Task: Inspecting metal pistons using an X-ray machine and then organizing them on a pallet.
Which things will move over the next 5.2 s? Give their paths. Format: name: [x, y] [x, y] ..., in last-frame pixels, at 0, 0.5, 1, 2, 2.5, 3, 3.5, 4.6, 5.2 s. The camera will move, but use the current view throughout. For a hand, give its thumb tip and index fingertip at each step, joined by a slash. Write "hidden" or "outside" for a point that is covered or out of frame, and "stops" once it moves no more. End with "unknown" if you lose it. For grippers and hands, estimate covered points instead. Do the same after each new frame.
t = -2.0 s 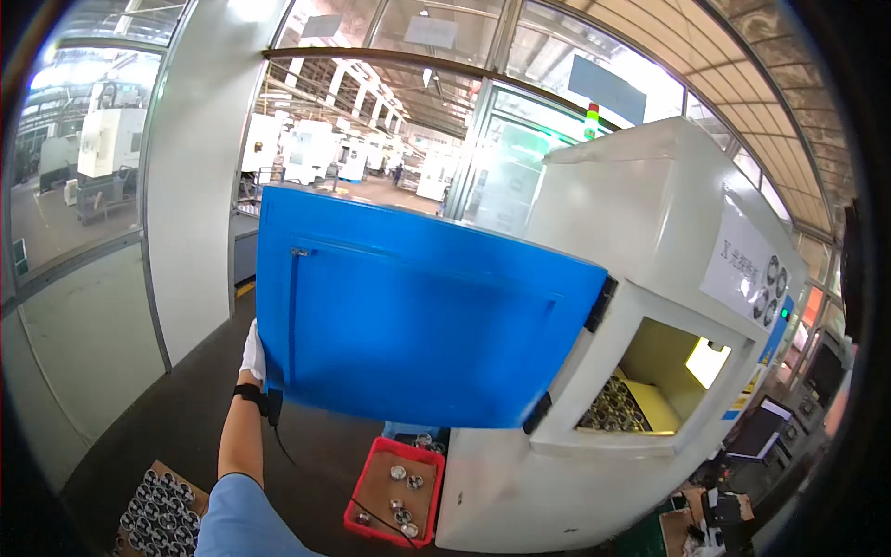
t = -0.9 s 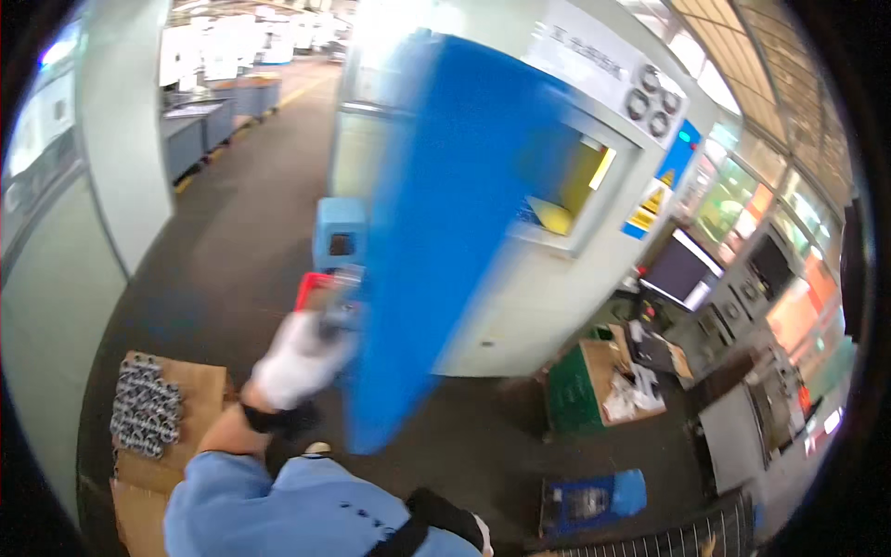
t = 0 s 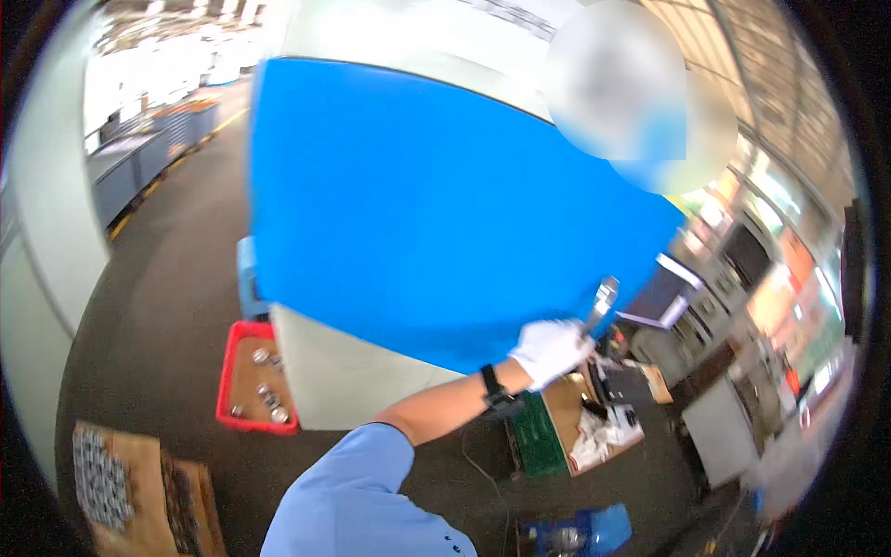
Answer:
blue X-ray machine door: [445, 216] [455, 194] [467, 193] [482, 207] stops
left hand: [591, 339]/[569, 344] [552, 264]/[539, 266] [532, 239]/[520, 240] [610, 463]/[628, 464] [602, 427]/[602, 421] [564, 442]/[554, 447] [542, 451]/[522, 452] [545, 441]/[529, 443] [544, 444]/[530, 446]
right hand: [469, 528]/[471, 526] [504, 532]/[503, 534] outside outside [605, 492]/[597, 497] [631, 443]/[630, 446] [624, 425]/[622, 427] [623, 424]/[629, 412] [618, 424]/[622, 413]

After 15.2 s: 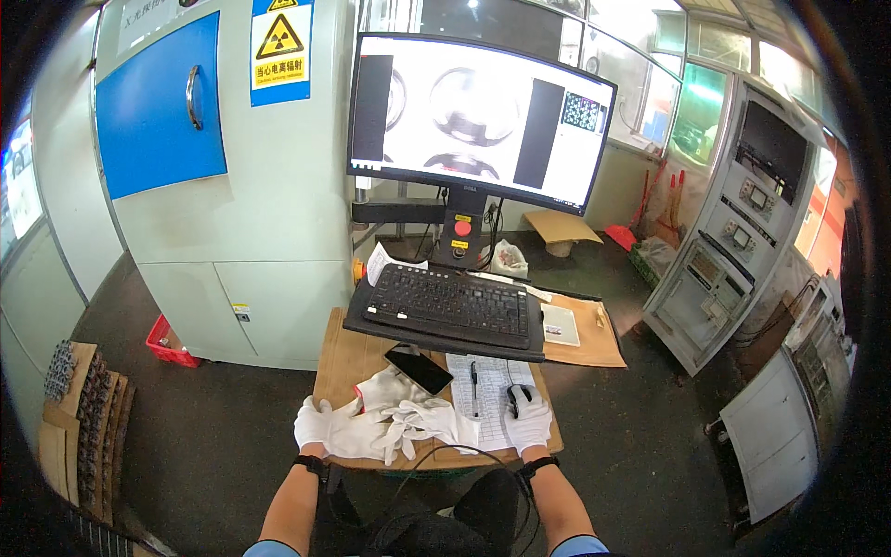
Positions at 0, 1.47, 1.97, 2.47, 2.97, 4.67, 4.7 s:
left hand: [325, 402]/[310, 398] [329, 401]/[316, 397] [327, 402]/[313, 397] [334, 407]/[327, 395] [335, 407]/[321, 392] unknown

